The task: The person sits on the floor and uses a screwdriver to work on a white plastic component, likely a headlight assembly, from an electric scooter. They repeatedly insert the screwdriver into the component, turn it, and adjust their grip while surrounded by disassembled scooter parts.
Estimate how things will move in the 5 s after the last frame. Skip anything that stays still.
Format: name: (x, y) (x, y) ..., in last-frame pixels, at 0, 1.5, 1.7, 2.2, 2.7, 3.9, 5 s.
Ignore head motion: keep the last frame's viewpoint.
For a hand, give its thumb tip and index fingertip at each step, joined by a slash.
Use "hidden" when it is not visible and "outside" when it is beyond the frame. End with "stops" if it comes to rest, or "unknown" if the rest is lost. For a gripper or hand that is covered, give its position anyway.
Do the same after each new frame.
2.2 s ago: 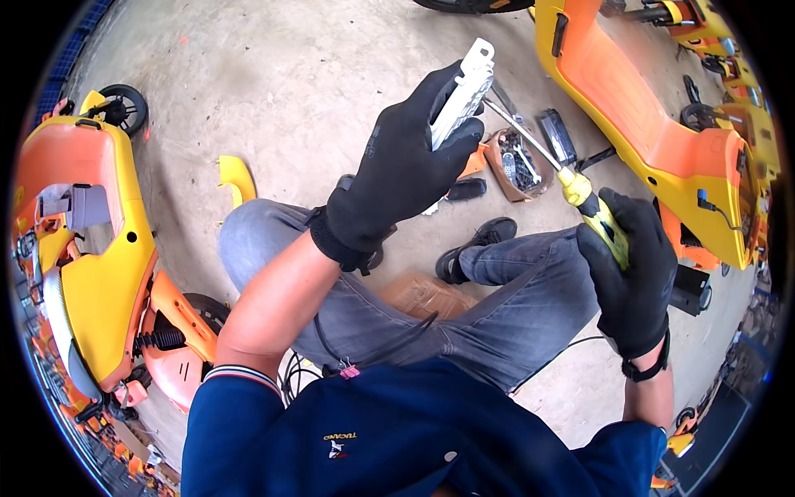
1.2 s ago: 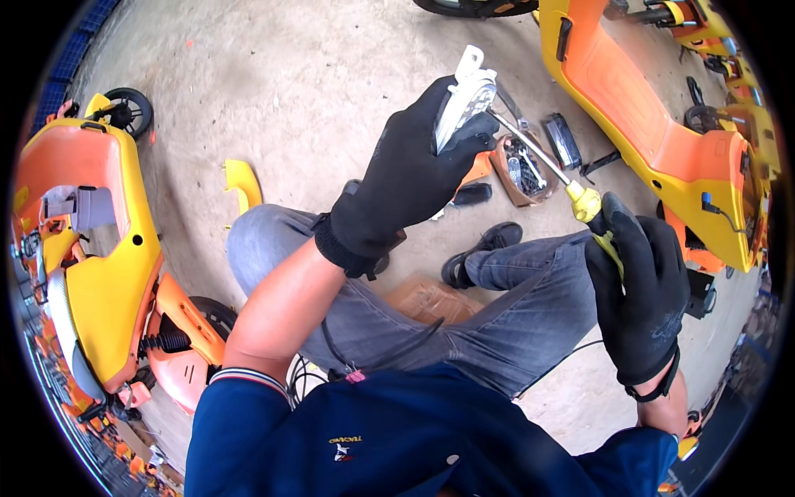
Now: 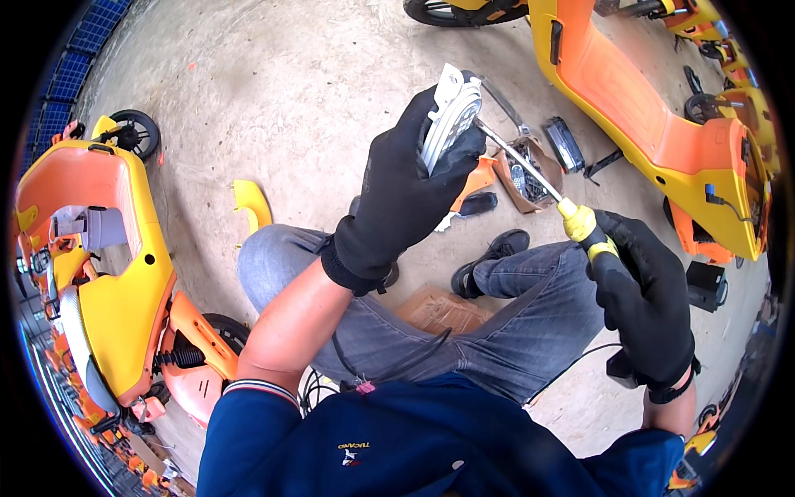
white headlight assembly with clear lens: (451, 119) (444, 115) (445, 113) (446, 113) (436, 112) (449, 120) (459, 129)
yellow and black screwdriver: (570, 211) (568, 190) (568, 189) (571, 191) (571, 184) (585, 183) (594, 188)
left hand: (467, 144)/(461, 105) (461, 145)/(449, 104) (463, 143)/(450, 101) (465, 147)/(452, 107) (460, 143)/(446, 102) (471, 155)/(461, 115) (475, 163)/(469, 132)
right hand: (603, 272)/(598, 228) (614, 269)/(631, 236) (618, 268)/(640, 223) (612, 264)/(619, 248) (616, 268)/(655, 208) (642, 250)/(667, 222) (647, 247)/(667, 221)

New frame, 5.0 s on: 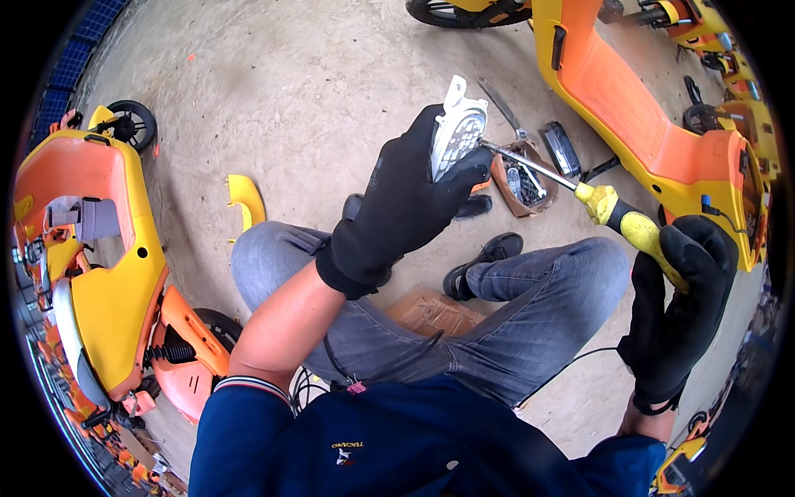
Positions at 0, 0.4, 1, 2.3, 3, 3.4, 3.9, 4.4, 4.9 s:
white headlight assembly with clear lens: (458, 132) (470, 137) (461, 163) (459, 155) (460, 159) (460, 158) (466, 167) (492, 188) (496, 190)
yellow and black screwdriver: (593, 198) (595, 198) (609, 200) (596, 213) (596, 215) (596, 216) (637, 154) (612, 167) (591, 161)
left hand: (473, 167)/(468, 135) (470, 159)/(481, 133) (459, 129)/(487, 127) (479, 159)/(488, 132) (478, 157)/(485, 130) (480, 157)/(485, 132) (487, 158)/(494, 134) (511, 202)/(514, 157) (517, 222)/(521, 175)
right hand: (643, 258)/(665, 234) (648, 259)/(663, 233) (669, 275)/(688, 234) (640, 286)/(667, 240) (641, 288)/(667, 242) (639, 291)/(667, 242) (678, 228)/(630, 201) (535, 209)/(554, 159) (526, 205)/(536, 162)

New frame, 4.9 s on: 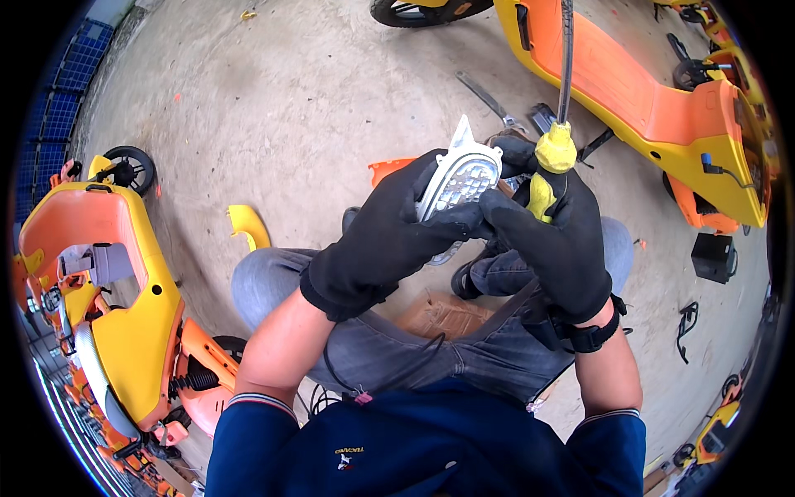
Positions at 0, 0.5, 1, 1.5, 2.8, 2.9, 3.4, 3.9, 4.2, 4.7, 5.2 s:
white headlight assembly with clear lens: (458, 190) (458, 198) (461, 205) (455, 204) (458, 194) (459, 195) (460, 198) (454, 193) (442, 178) (398, 150) (403, 142)
yellow and black screwdriver: (558, 140) (554, 138) (553, 134) (558, 133) (529, 133) (533, 128) (532, 128) (534, 119) (532, 119) (594, 210) (566, 212)
left hand: (482, 220)/(485, 169) (479, 215)/(483, 170) (474, 210)/(484, 171) (471, 206)/(481, 170) (475, 206)/(482, 169) (475, 209)/(483, 169) (477, 205)/(479, 169) (468, 193)/(473, 159) (458, 180)/(461, 149) (415, 147)/(419, 123) (425, 160)/(424, 126)
right hand: (492, 200)/(500, 153) (494, 201)/(495, 161) (499, 201)/(500, 167) (506, 203)/(499, 165) (494, 196)/(495, 184) (501, 196)/(492, 188) (503, 197)/(487, 189) (511, 190)/(492, 171) (543, 200)/(536, 159) (623, 282)/(640, 226) (597, 279)/(618, 230)

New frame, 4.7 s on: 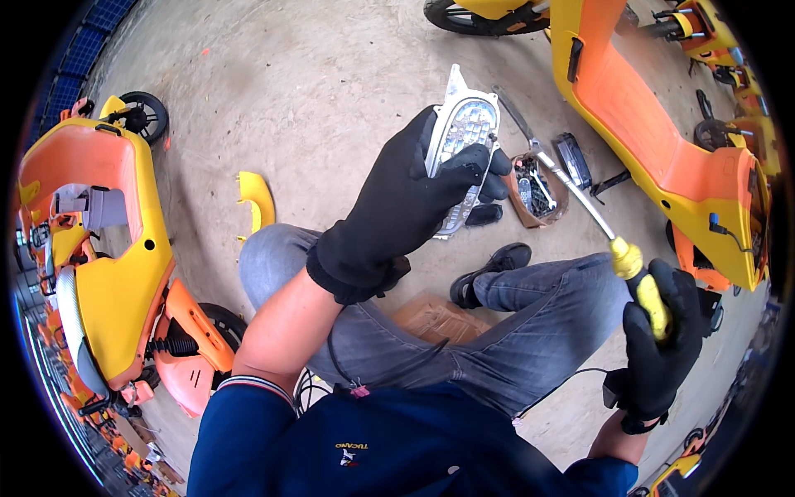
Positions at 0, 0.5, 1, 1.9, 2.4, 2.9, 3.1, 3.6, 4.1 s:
white headlight assembly with clear lens: (462, 154) (469, 147) (469, 147) (480, 143) (481, 146) (480, 146) (479, 147) (475, 143) (473, 140)
yellow and black screwdriver: (619, 247) (597, 244) (595, 241) (582, 248) (576, 245) (576, 243) (566, 247) (568, 240) (561, 241)
left hand: (483, 156)/(484, 132) (489, 170)/(489, 137) (491, 173)/(489, 141) (489, 178)/(481, 143) (484, 179)/(477, 137) (484, 178)/(477, 134) (483, 181)/(476, 140) (479, 174)/(470, 136) (477, 171)/(467, 137)
right hand: (632, 316)/(656, 269) (612, 309)/(639, 269) (611, 306)/(638, 266) (595, 313)/(626, 278) (591, 312)/(613, 281) (587, 298)/(615, 274) (580, 310)/(591, 288) (588, 289)/(606, 267) (572, 297)/(584, 270)

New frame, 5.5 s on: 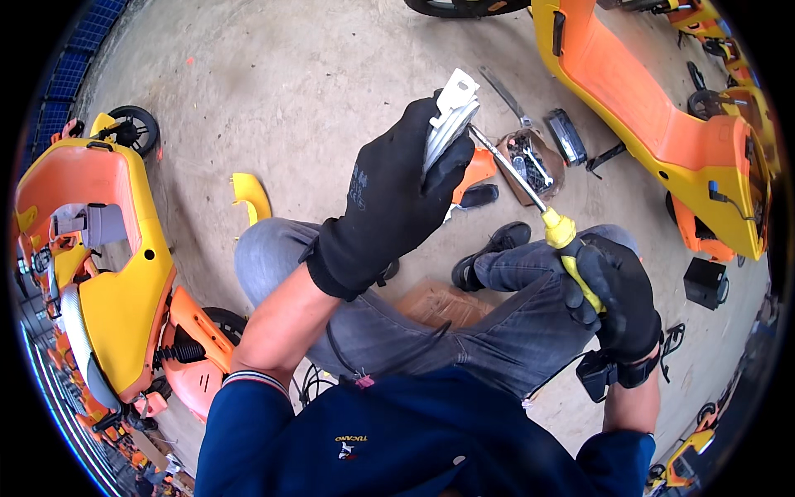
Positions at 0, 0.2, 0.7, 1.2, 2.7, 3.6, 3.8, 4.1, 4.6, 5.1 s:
white headlight assembly with clear lens: (450, 119) (447, 113) (446, 117) (433, 106) (442, 108) (439, 119) (433, 114) (427, 120) (422, 135) (421, 141)
yellow and black screwdriver: (551, 220) (552, 212) (548, 213) (551, 202) (554, 210) (555, 210) (556, 209) (555, 208) (551, 220) (551, 230)
left hand: (460, 152)/(448, 117) (461, 143)/(444, 107) (458, 152)/(443, 117) (451, 135)/(435, 103) (448, 143)/(436, 103) (453, 145)/(445, 110) (450, 140)/(434, 81) (457, 156)/(460, 93) (455, 166)/(463, 129) (454, 170)/(459, 145)
right hand: (574, 261)/(566, 253) (567, 263)/(570, 243) (564, 262)/(576, 229) (570, 263)/(587, 220) (569, 270)/(575, 235) (568, 270)/(586, 230) (569, 266)/(592, 215) (578, 263)/(595, 209) (580, 273)/(592, 223) (569, 285)/(585, 231)

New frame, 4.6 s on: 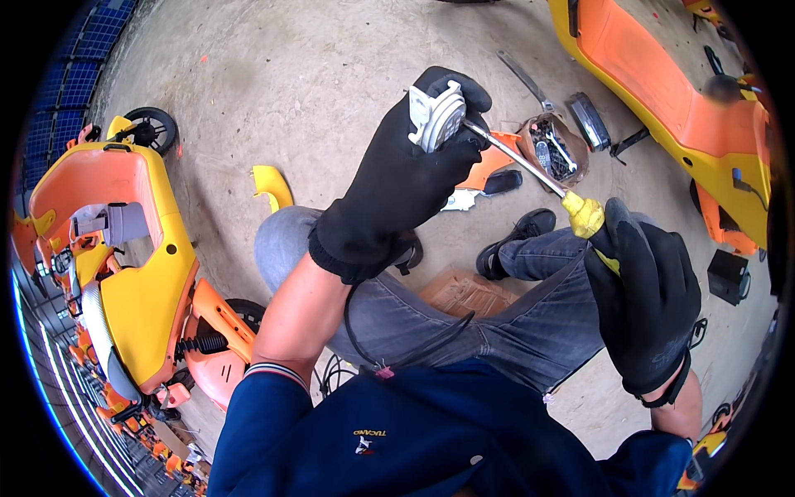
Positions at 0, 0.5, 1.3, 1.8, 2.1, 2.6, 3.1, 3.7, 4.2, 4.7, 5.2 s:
yellow and black screwdriver: (575, 205) (576, 216) (580, 209) (571, 224) (569, 207) (569, 222) (577, 209) (591, 227) (579, 213) (579, 227) (584, 212)
left hand: (473, 148)/(480, 110) (473, 152)/(476, 126) (477, 150)/(482, 121) (469, 153)/(476, 127) (468, 139)/(473, 106) (466, 151)/(473, 124) (472, 140)/(475, 110) (484, 161)/(487, 136) (476, 148)/(480, 119) (473, 161)/(479, 132) (478, 146)/(482, 106)
right hand: (606, 262)/(618, 208) (594, 275)/(611, 217) (602, 261)/(622, 220) (607, 259)/(591, 248) (598, 277)/(611, 225) (598, 264)/(589, 249) (600, 271)/(620, 224) (618, 269)/(608, 260) (603, 277)/(624, 232) (612, 270)/(599, 256) (600, 272)/(628, 221)

